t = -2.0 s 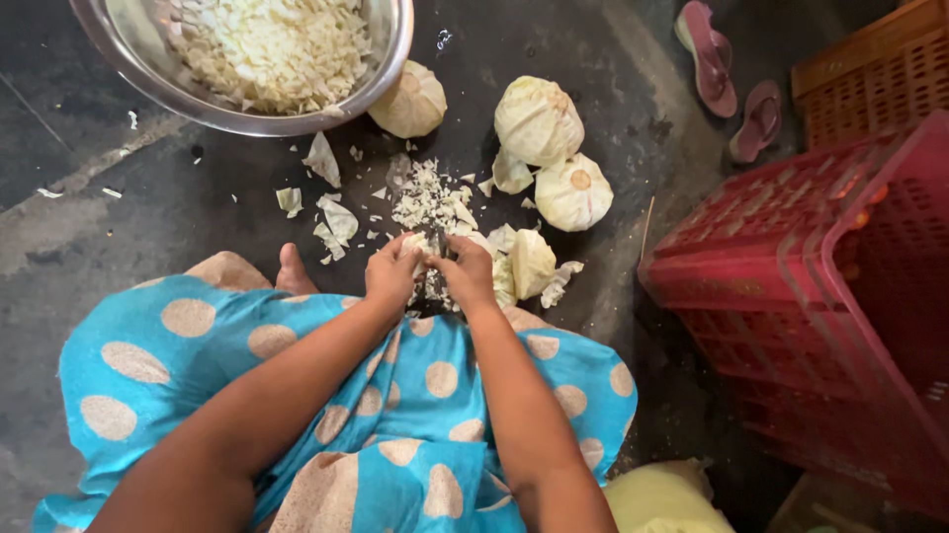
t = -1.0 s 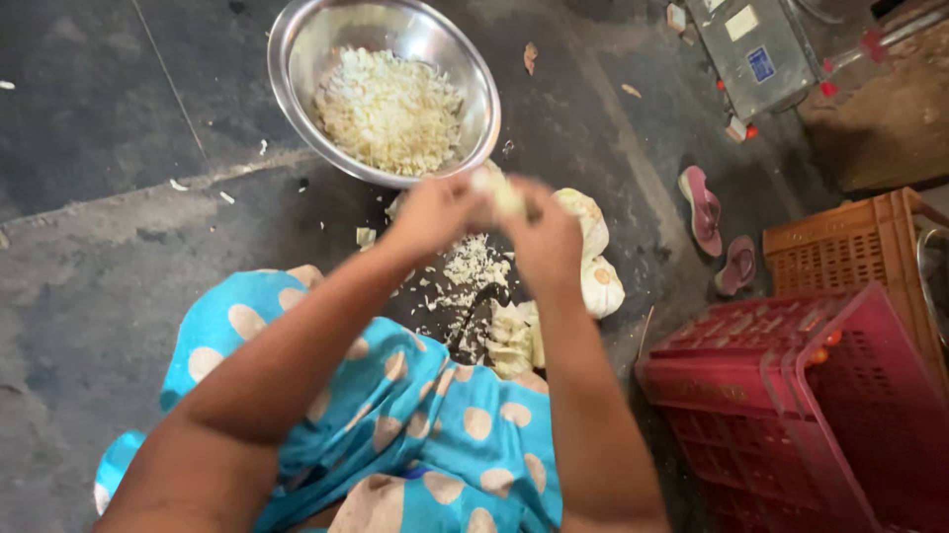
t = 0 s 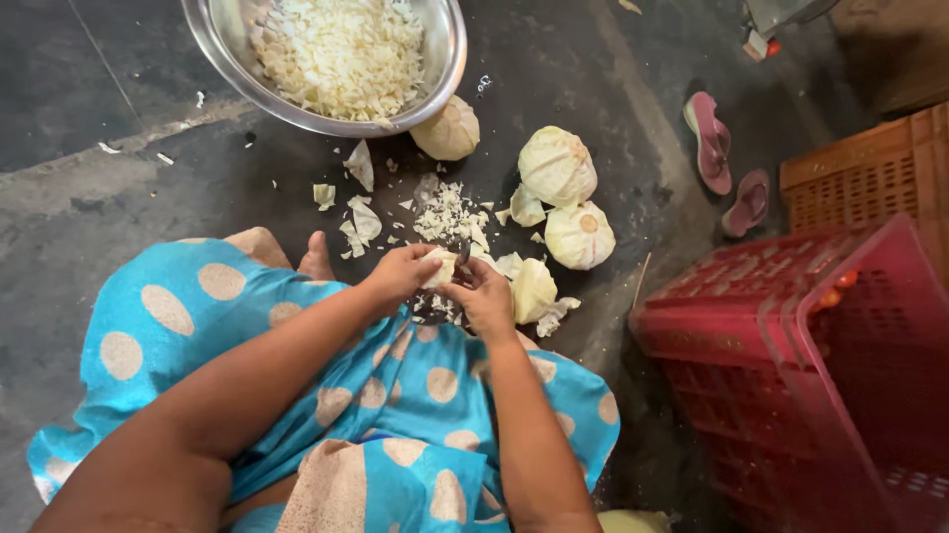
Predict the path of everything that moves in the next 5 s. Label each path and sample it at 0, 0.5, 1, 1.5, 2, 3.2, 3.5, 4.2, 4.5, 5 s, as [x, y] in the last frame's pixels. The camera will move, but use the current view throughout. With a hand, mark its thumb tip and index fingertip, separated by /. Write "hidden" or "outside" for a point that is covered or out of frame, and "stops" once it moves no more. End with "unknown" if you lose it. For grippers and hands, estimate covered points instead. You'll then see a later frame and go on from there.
small cabbage piece: [439, 266] [445, 269] [437, 266] [430, 261] [450, 272] [458, 273] [453, 271] [443, 262] [441, 261] [460, 278]

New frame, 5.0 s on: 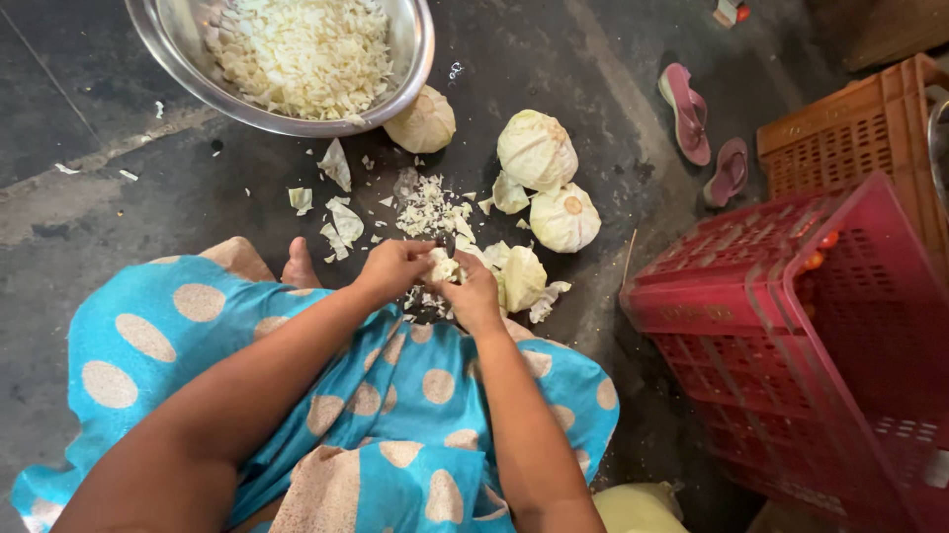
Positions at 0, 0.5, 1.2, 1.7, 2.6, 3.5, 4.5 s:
small cabbage piece: [443, 266] [436, 262] [424, 243] [465, 288] [431, 271] [441, 273] [434, 267]
left hand: [431, 263]/[431, 247] [433, 257]/[429, 246] [423, 244]/[419, 235] [448, 278]/[452, 272] [430, 270]/[437, 266] [426, 284]/[435, 267] [433, 282]/[431, 254]
right hand: [433, 283]/[441, 252] [437, 282]/[445, 247] [427, 261]/[436, 238] [448, 304]/[459, 273] [456, 301]/[458, 273] [435, 292]/[443, 264] [443, 273]/[444, 261]

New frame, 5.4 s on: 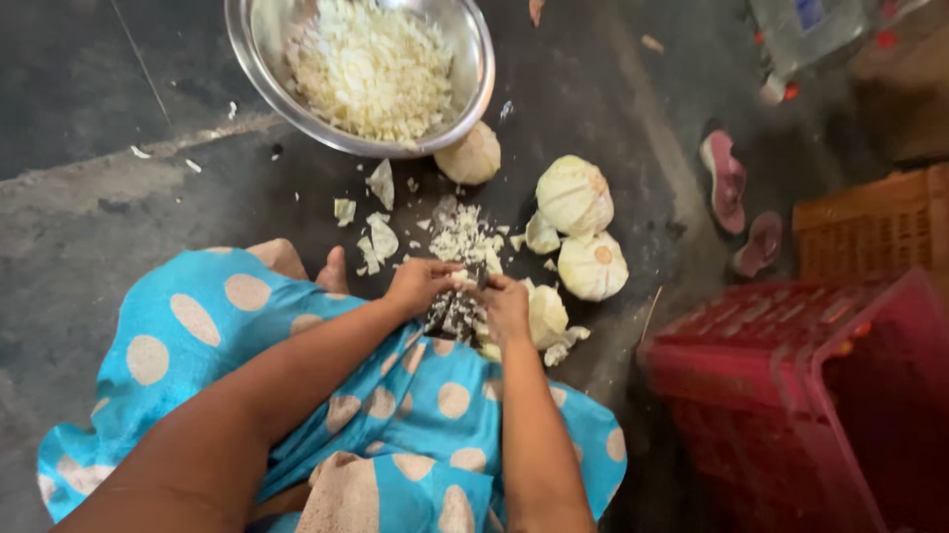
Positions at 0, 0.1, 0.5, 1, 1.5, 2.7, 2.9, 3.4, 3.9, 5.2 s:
handful of chopped cabbage: hidden hidden hidden hidden hidden [455, 320] [455, 320] [437, 232] [414, 114] hidden
left hand: [456, 286]/[457, 270] [457, 285]/[456, 270] [458, 283]/[460, 274] [459, 284]/[458, 284] [469, 292]/[475, 282] [460, 281]/[459, 274] [457, 280]/[457, 275] [432, 286]/[443, 296] [399, 99]/[423, 121] [453, 308]/[449, 283]
right hand: [468, 291]/[472, 288] [468, 288]/[472, 287] [473, 286]/[474, 278] [472, 292]/[473, 287] [476, 302]/[478, 287] [469, 293]/[470, 279] [467, 293]/[467, 281] [429, 318]/[425, 296] [581, 294]/[584, 287] [560, 316]/[574, 278]

